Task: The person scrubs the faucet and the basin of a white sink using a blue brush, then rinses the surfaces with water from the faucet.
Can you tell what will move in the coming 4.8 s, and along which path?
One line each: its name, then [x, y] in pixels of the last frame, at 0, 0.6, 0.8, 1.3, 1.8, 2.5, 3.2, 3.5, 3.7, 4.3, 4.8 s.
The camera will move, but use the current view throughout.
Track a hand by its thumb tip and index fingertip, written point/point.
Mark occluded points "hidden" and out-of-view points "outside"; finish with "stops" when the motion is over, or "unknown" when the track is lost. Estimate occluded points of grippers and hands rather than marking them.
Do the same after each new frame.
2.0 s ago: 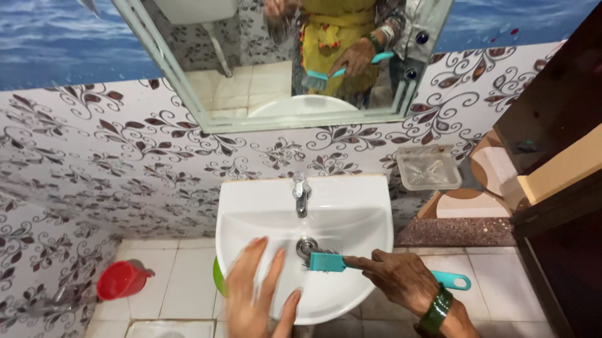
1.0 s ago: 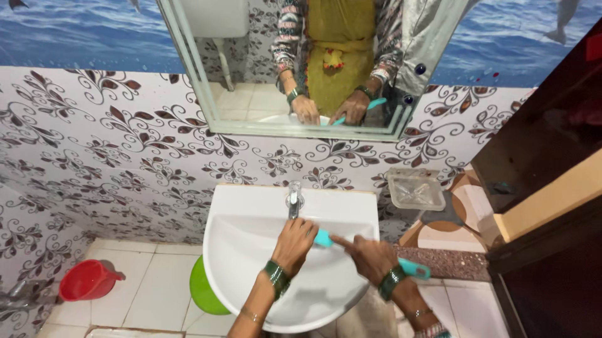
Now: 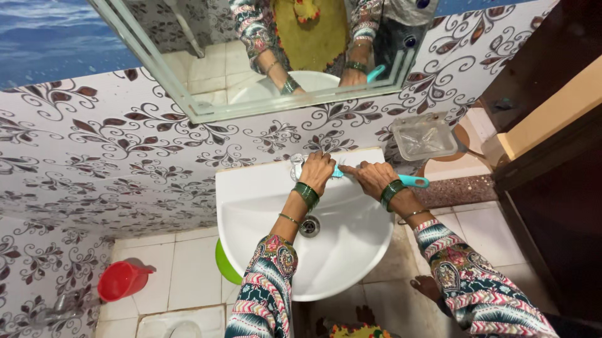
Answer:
turquoise long-handled scrub brush: [373, 177] [367, 177] [368, 173] [380, 163] [375, 156] [384, 161] [384, 175] [373, 174] [377, 170] [381, 163] [401, 173]
left hand: [321, 177]/[329, 165] [318, 180]/[327, 167] [317, 178]/[326, 166] [330, 170]/[337, 160] [332, 162]/[336, 156] [337, 168]/[341, 157] [335, 177]/[342, 167] [331, 175]/[336, 165] [333, 171]/[337, 165] [337, 163]/[340, 158] [360, 161]/[361, 158]
right hand: [363, 175]/[342, 165] [360, 176]/[335, 166] [361, 173]/[337, 164] [370, 161]/[344, 154] [366, 156]/[343, 149] [371, 163]/[346, 153] [376, 174]/[353, 163] [367, 173]/[344, 166] [368, 169]/[349, 162] [370, 164]/[351, 157] [388, 169]/[371, 157]

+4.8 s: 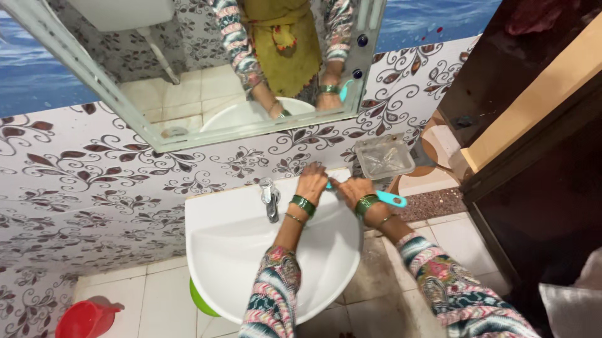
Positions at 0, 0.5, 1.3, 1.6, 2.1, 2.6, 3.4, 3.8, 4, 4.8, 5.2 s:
turquoise long-handled scrub brush: [358, 192] [368, 197] [355, 192] [360, 202] [355, 200] [345, 185] [331, 180] [351, 190] [353, 191] [371, 208] [327, 214]
left hand: [320, 181]/[321, 178] [332, 177]/[333, 174] [318, 177]/[322, 173] [333, 176]/[333, 174] [323, 177]/[323, 174] [310, 179]/[309, 177] [298, 184]/[298, 183] [313, 179]/[317, 175] [314, 177]/[321, 173] [344, 183]/[339, 183] [299, 190]/[296, 191]
right hand: [346, 188]/[331, 177] [355, 193]/[345, 173] [345, 192]/[329, 169] [353, 195]/[343, 177] [345, 197]/[333, 176] [328, 182]/[320, 178] [322, 184]/[301, 176] [342, 189]/[322, 172] [345, 189]/[326, 170] [358, 206]/[346, 185] [316, 212]/[300, 194]

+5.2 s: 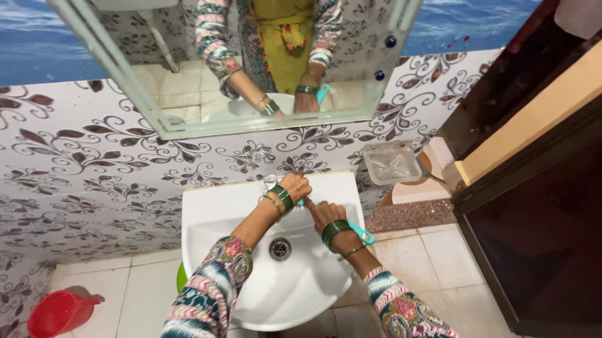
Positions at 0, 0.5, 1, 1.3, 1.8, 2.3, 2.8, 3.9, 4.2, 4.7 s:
turquoise long-handled scrub brush: [331, 217] [337, 199] [341, 183] [352, 195] [374, 201] [387, 202] [393, 205] [365, 209] [364, 207] [353, 208]
left hand: [304, 191]/[301, 191] [306, 185]/[303, 184] [306, 181]/[306, 177] [313, 191]/[314, 186] [339, 183]/[340, 182] [350, 178]/[353, 175] [356, 180]/[358, 178] [335, 184]/[336, 183] [333, 186]/[334, 184] [326, 188]/[324, 188]
right hand: [322, 214]/[306, 194] [328, 201]/[308, 188] [330, 186]/[313, 181] [341, 196]/[321, 188] [366, 196]/[346, 182] [381, 199]/[364, 177] [385, 205]/[369, 182] [359, 207]/[346, 185] [355, 204]/[342, 188] [338, 204]/[325, 187]

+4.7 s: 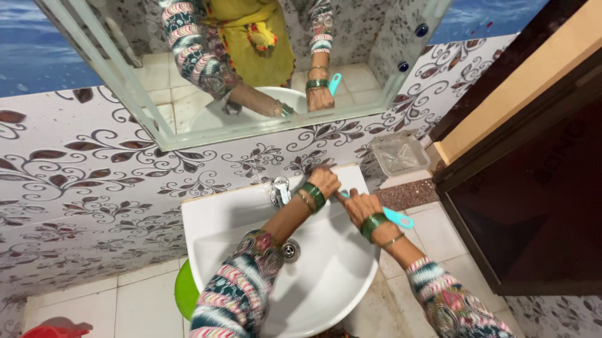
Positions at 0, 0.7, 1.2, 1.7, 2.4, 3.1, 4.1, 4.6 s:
turquoise long-handled scrub brush: [364, 205] [348, 190] [333, 182] [325, 176] [324, 172] [312, 172] [261, 182] [252, 193]
left hand: [331, 186]/[329, 186] [316, 186]/[313, 183] [320, 199]/[319, 172] [273, 194]/[277, 176] [274, 183]/[274, 178] [264, 191]/[265, 185] [208, 206]/[215, 197] [195, 210]/[202, 199]
right hand: [351, 203]/[336, 187] [335, 193]/[326, 190] [327, 183]/[321, 175] [312, 180]/[295, 179] [314, 179]/[297, 176] [304, 179]/[290, 177] [287, 179]/[267, 170] [273, 187]/[247, 188]

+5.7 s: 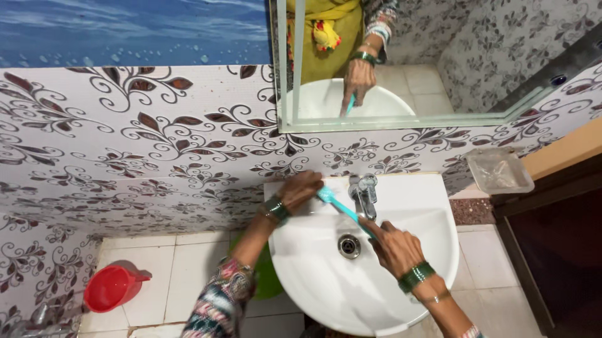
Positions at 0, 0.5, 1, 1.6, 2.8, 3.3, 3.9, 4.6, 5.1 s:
turquoise long-handled scrub brush: [356, 218] [365, 231] [359, 228] [360, 246] [359, 225] [359, 211] [354, 218] [329, 189] [330, 192]
left hand: [316, 186]/[315, 186] [351, 188]/[353, 185] [344, 187]/[346, 186] [345, 199]/[348, 198] [305, 195]/[311, 194] [303, 198]/[308, 194] [291, 209]/[299, 205] [275, 199]/[279, 188] [273, 199]/[276, 192]
right hand: [373, 240]/[361, 215] [369, 255]/[369, 224] [360, 251]/[364, 222] [363, 269]/[366, 237] [372, 241]/[359, 219] [332, 206]/[326, 197] [319, 216]/[312, 203] [297, 200]/[290, 190] [296, 199]/[289, 192]

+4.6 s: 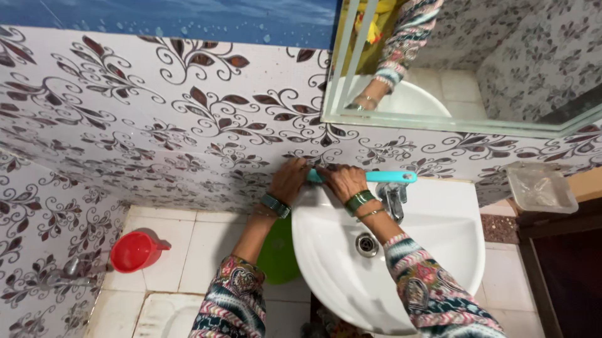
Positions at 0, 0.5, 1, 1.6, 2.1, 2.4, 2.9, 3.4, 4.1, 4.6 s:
turquoise long-handled scrub brush: [357, 176] [358, 179] [395, 208] [396, 214] [370, 195] [361, 197] [350, 200] [347, 203] [384, 195] [386, 234]
left hand: [302, 178]/[308, 168] [300, 179]/[304, 172] [332, 186]/[344, 183] [344, 181]/[352, 177] [318, 172]/[325, 169] [305, 180]/[310, 176] [289, 196]/[295, 187] [288, 198]/[293, 189] [332, 173]/[341, 168] [350, 188]/[362, 183]
right hand: [324, 182]/[318, 172] [323, 181]/[317, 174] [365, 195]/[356, 184] [374, 195]/[364, 179] [349, 185]/[338, 170] [336, 188]/[323, 174] [324, 196]/[308, 181] [322, 199]/[305, 185] [358, 187]/[352, 171] [370, 226]/[368, 189]

